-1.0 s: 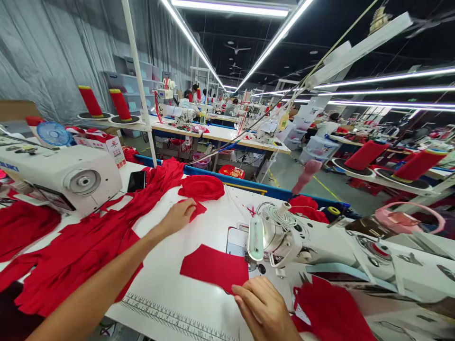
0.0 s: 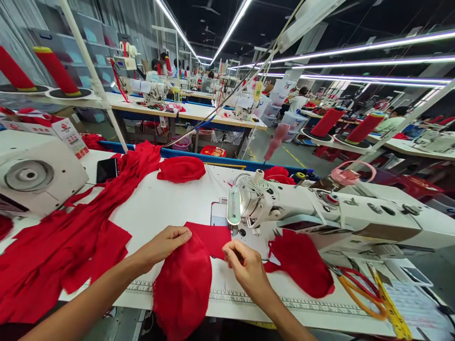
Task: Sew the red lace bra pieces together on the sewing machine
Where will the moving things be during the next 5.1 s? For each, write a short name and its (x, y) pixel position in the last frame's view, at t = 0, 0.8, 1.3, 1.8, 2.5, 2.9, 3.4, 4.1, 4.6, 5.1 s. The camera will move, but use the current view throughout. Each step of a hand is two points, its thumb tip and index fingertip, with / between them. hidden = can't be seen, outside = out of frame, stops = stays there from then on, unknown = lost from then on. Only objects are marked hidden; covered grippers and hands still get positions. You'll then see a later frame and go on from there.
red lace bra cup piece: (183, 287) (186, 276) (196, 300) (182, 300) (197, 263) (202, 270) (200, 269) (201, 268) (204, 255) (204, 252)
left hand: (197, 234)/(186, 248) (197, 230)/(186, 245) (207, 261)/(187, 274) (203, 254)/(189, 274) (223, 228)/(217, 234) (223, 236)/(223, 241) (222, 230)/(220, 236) (223, 231)/(223, 233) (226, 244)/(234, 237) (227, 241)/(234, 238)
right hand: (227, 246)/(226, 258) (239, 272)/(247, 288) (267, 301)/(274, 318) unknown

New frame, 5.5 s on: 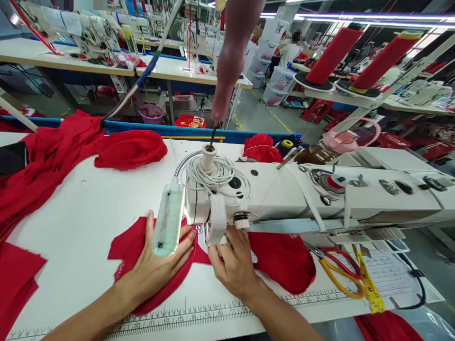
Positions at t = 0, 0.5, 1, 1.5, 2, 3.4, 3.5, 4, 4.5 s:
red lace bra cup piece: (154, 268) (151, 271) (153, 268) (151, 252) (149, 247) (144, 241) (142, 238) (145, 242) (145, 236)
red bra band with attached cup: (280, 260) (284, 266) (286, 266) (290, 275) (294, 275) (283, 267) (282, 267) (275, 263) (276, 265)
left hand: (184, 248)/(196, 238) (186, 247)/(199, 239) (188, 244)/(198, 234) (159, 265)/(178, 258) (180, 247)/(187, 246) (180, 245)/(196, 238) (180, 244)/(195, 240) (180, 249)/(194, 244) (179, 242)/(195, 233)
right hand: (216, 240)/(212, 244) (225, 234)/(214, 228) (220, 237)/(211, 238) (200, 278)/(200, 262) (191, 290)/(193, 270) (195, 285)/(197, 255) (193, 291)/(196, 256) (194, 297)/(196, 259) (208, 273)/(209, 248)

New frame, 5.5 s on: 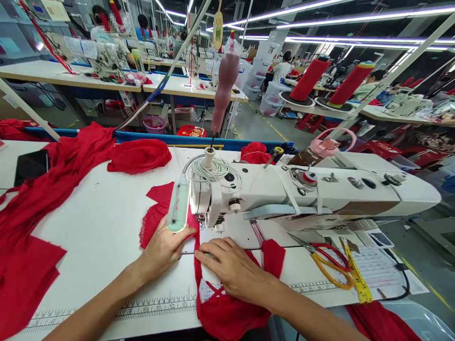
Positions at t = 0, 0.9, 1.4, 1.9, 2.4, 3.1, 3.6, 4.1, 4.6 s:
red lace bra cup piece: (156, 223) (159, 220) (161, 222) (159, 222) (162, 211) (165, 219) (162, 209) (164, 215) (163, 214)
red bra band with attached cup: (231, 311) (228, 297) (226, 298) (223, 294) (212, 298) (206, 291) (202, 287) (199, 289) (197, 280)
left hand: (183, 235)/(197, 235) (185, 233)/(197, 228) (186, 234)/(196, 233) (183, 240)/(198, 231) (176, 234)/(195, 224) (189, 235)/(198, 235) (182, 232)/(202, 223) (184, 233)/(197, 230) (185, 239)/(199, 230)
right hand: (217, 263)/(195, 254) (215, 256)/(197, 245) (214, 263)/(196, 249) (214, 261)/(197, 250) (222, 301)/(221, 288) (210, 256)/(197, 252) (216, 250)/(199, 241) (211, 256)/(195, 242) (214, 257)/(194, 242)

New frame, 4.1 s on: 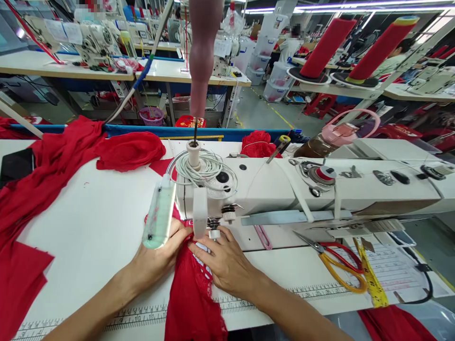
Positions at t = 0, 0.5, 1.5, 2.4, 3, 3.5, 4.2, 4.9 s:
red bra band with attached cup: (193, 298) (192, 289) (149, 268) (151, 273) (139, 273) (136, 276) (136, 284) (139, 285)
left hand: (177, 237)/(192, 233) (180, 242)/(195, 233) (142, 247)/(148, 232) (143, 301)/(163, 290) (185, 235)/(184, 238) (183, 241)/(186, 245) (177, 259)/(182, 245) (179, 263)/(184, 246)
right hand: (208, 260)/(190, 246) (211, 261)/(188, 247) (214, 243)/(193, 233) (203, 251)/(198, 254) (202, 251)/(195, 255) (202, 248)/(196, 253) (206, 248)/(189, 241) (206, 249)/(190, 242)

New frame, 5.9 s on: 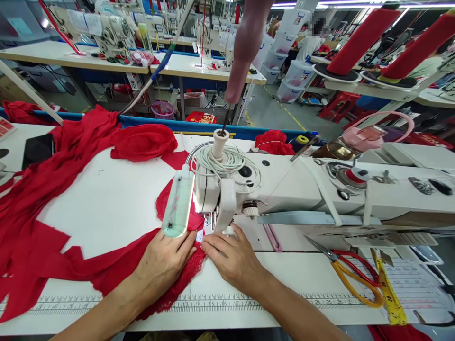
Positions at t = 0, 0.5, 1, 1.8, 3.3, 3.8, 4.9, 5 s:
left hand: (193, 242)/(196, 235) (194, 245)/(198, 232) (194, 243)/(199, 232) (184, 250)/(192, 236) (194, 247)/(199, 231) (192, 246)/(199, 231) (188, 244)/(197, 230) (187, 244)/(195, 232)
right hand: (213, 245)/(202, 246) (213, 245)/(203, 246) (215, 244)/(205, 246) (221, 238)/(202, 227) (225, 241)/(201, 226) (209, 248)/(203, 250) (222, 242)/(206, 236) (224, 239)/(206, 232)

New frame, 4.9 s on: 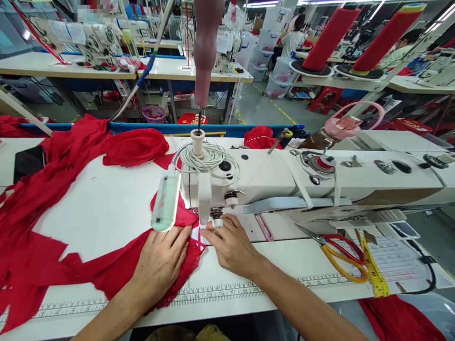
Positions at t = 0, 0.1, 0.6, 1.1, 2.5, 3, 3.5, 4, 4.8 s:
left hand: (184, 242)/(192, 227) (183, 242)/(190, 230) (181, 241)/(190, 232) (179, 241)/(190, 230) (185, 238)/(193, 234) (188, 227)/(191, 231) (191, 226)/(190, 229) (190, 226)/(189, 235) (185, 240)/(194, 229)
right hand: (216, 237)/(201, 233) (218, 234)/(201, 229) (219, 233)/(195, 220) (220, 234)/(200, 227) (212, 229)/(197, 221) (222, 236)/(201, 229) (222, 235)/(201, 233) (221, 235)/(202, 233) (217, 232)/(196, 225)

